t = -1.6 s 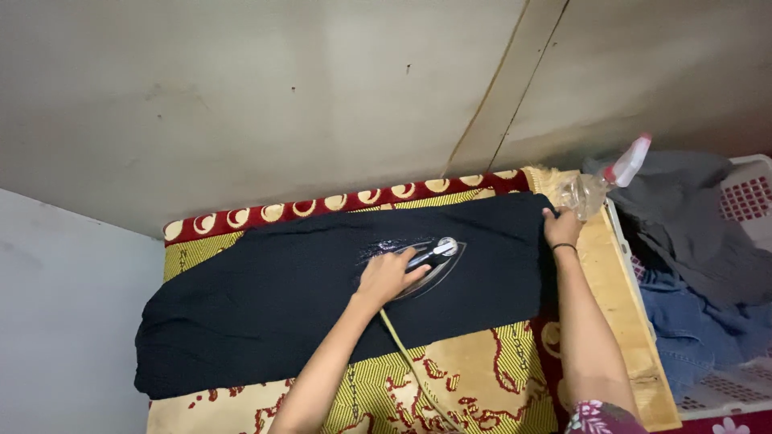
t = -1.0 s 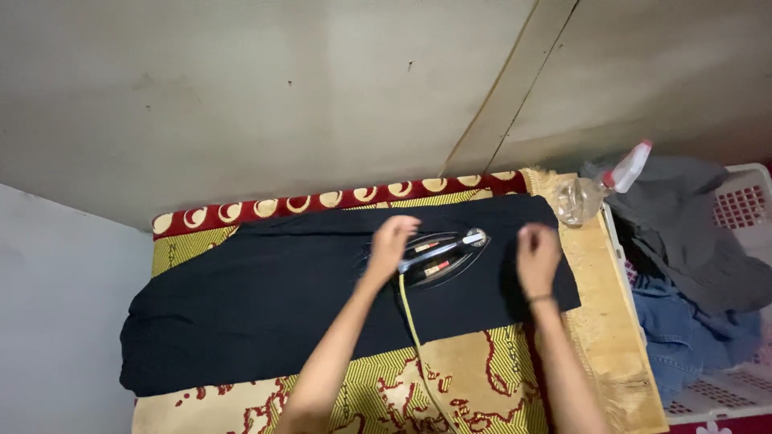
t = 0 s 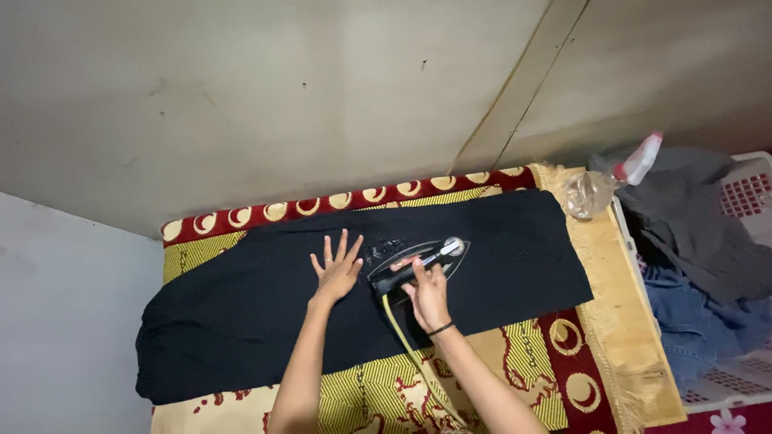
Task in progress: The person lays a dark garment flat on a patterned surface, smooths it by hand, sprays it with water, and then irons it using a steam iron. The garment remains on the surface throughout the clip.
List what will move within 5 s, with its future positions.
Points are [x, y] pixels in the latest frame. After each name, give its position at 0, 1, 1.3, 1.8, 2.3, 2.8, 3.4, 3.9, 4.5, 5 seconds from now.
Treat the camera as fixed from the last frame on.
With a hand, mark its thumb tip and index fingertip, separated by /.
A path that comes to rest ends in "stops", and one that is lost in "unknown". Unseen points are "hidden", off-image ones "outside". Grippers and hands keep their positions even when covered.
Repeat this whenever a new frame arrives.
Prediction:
black and silver steam iron: [417, 265] [522, 275] [459, 283] [408, 268] [476, 265] [504, 268] [407, 271] stops
left hand: [360, 262]/[362, 238] [347, 259]/[350, 240] [361, 252]/[358, 232] [356, 253]/[356, 232] [355, 253]/[355, 232] [354, 252]/[352, 231] [328, 251]/[325, 244] [335, 241]/[334, 235] [343, 225]/[345, 219] [329, 226]/[332, 214]
right hand: [418, 257]/[417, 256] [520, 267]/[520, 267] [452, 278]/[456, 270] [402, 259]/[411, 250] [476, 252]/[484, 249] [509, 249]/[509, 253] [398, 266]/[408, 255] [482, 232]/[476, 227] [531, 186]/[524, 188] [533, 182]/[534, 174]

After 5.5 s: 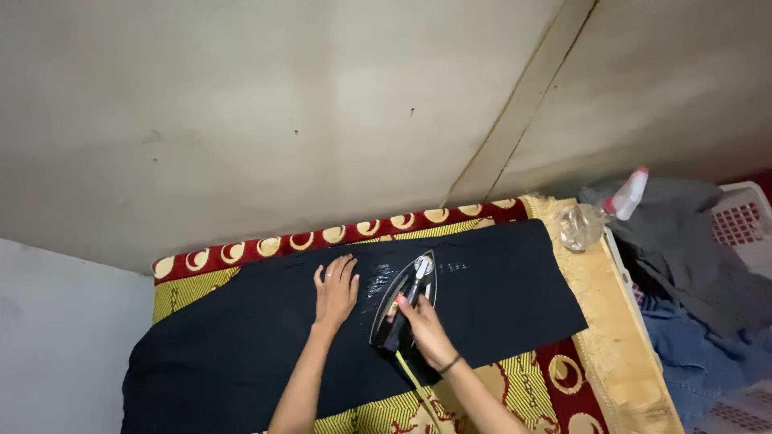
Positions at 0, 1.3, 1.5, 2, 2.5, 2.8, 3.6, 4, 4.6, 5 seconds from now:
black and silver steam iron: [405, 304] [519, 274] [492, 307] [384, 340] [377, 320] [382, 306] [377, 293] [378, 285] [406, 304] [372, 272]
left hand: [357, 275]/[356, 259] [344, 273]/[345, 262] [324, 268]/[323, 262] [327, 334]/[324, 314] [323, 333]/[312, 313] [322, 334]/[311, 315] [336, 291]/[328, 271] stops
right hand: [402, 298]/[398, 303] [509, 258]/[513, 259] [483, 299]/[486, 302] [371, 341]/[374, 340] [364, 314]/[375, 307] [370, 300]/[382, 292] [365, 285]/[377, 275] [365, 279]/[376, 271] [389, 301]/[399, 293] [353, 267]/[367, 249]

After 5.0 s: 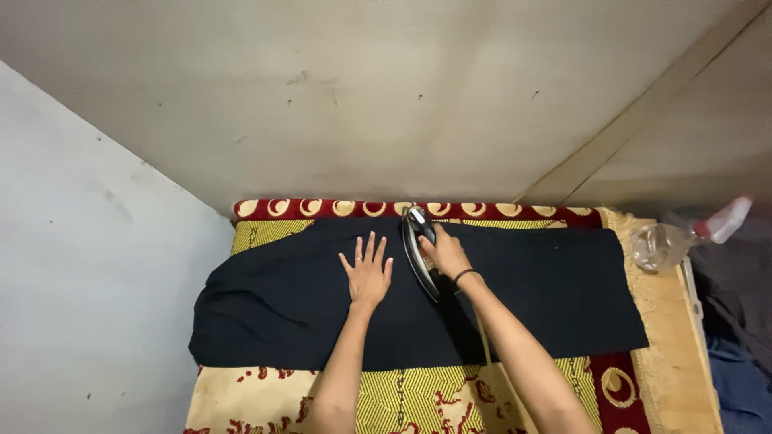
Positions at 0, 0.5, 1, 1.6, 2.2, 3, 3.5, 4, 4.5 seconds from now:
black and silver steam iron: [425, 252] [526, 264] [529, 262] [418, 245] [510, 249] [426, 242] [443, 243] [530, 254] [490, 258]
left hand: [390, 260]/[384, 240] [392, 262]/[386, 240] [391, 259]/[381, 233] [387, 259]/[355, 224] [379, 252]/[361, 227] [375, 250]/[356, 225] stops
right hand: [416, 240]/[429, 228] [527, 255]/[538, 243] [540, 267]/[539, 252] [413, 242]/[418, 234] [525, 248]/[525, 244] [431, 240]/[431, 236] [450, 238]/[452, 232] [544, 251]/[544, 247] [501, 257]/[497, 250]

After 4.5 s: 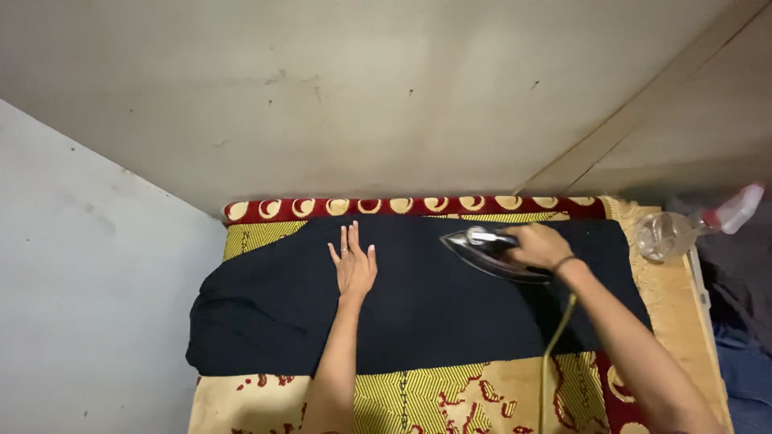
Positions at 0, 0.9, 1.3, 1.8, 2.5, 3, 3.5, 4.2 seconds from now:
black and silver steam iron: [496, 253] [536, 256] [564, 263] [454, 330] [446, 303] [446, 306] [446, 293] [447, 263]
left hand: [371, 249]/[353, 228] [374, 250]/[352, 224] [353, 250]/[345, 225] [412, 306]/[403, 282] stops
right hand: [508, 252]/[503, 244] [549, 257]/[549, 249] [566, 270]/[569, 256] [451, 336]/[454, 317] [438, 302]/[437, 289] [437, 303]/[441, 289] [439, 289]/[440, 280] [440, 255]/[446, 248]

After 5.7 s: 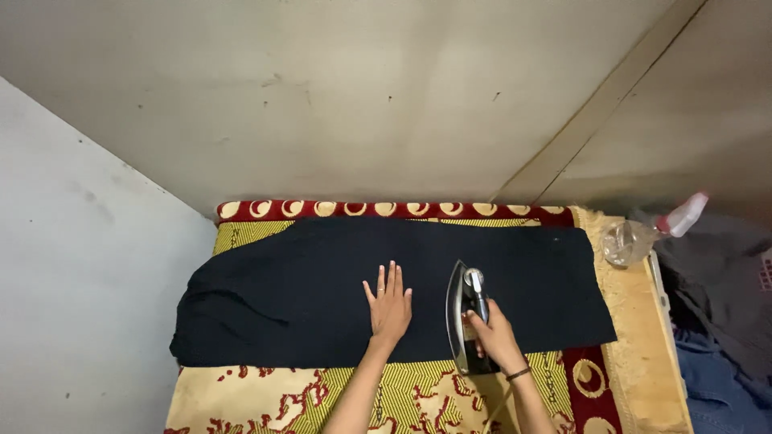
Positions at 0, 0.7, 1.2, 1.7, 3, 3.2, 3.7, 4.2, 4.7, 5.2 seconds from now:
black and silver steam iron: [472, 318] [474, 286] [489, 294] [493, 297] [467, 303] [478, 275] [551, 248] [475, 267] [538, 245] [454, 302]
left hand: [411, 291]/[399, 268] [409, 289]/[398, 268] [407, 290]/[397, 268] [406, 290]/[395, 268] [388, 262]/[378, 242] stops
right hand: [469, 313]/[472, 306] [470, 276]/[474, 277] [482, 285]/[491, 285] [490, 288]/[495, 287] [465, 283]/[467, 292] [483, 253]/[483, 267] [560, 226]/[558, 237] [481, 245]/[477, 257] [547, 221]/[553, 229] [461, 277]/[458, 288]

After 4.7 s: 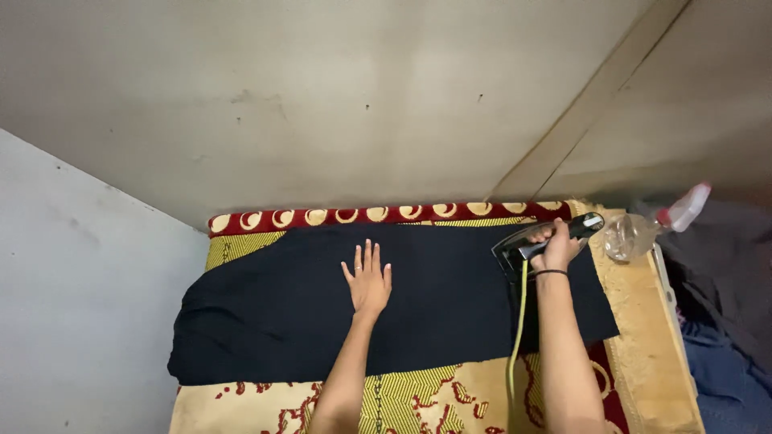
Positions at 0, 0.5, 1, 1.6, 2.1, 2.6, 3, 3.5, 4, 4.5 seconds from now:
black and silver steam iron: [545, 242] [457, 307] [546, 281] [519, 311] [556, 309] [409, 341] [368, 331] [386, 319] [401, 310] [306, 291]
left hand: [388, 266]/[377, 247] [388, 267]/[377, 246] [386, 271]/[387, 257] [395, 276]/[389, 261] [331, 323]/[330, 312] [307, 331]/[304, 317] [307, 328]/[290, 312] [309, 328]/[287, 312] [316, 317]/[298, 303] [311, 321]/[289, 306]
right hand: [554, 218]/[561, 225] [464, 281]/[461, 292] [561, 257]/[552, 268] [535, 289]/[532, 297] [554, 283]/[558, 288] [409, 347]/[411, 333] [351, 325]/[358, 315] [375, 314]/[381, 303] [398, 305]/[402, 302] [288, 282]/[300, 274]

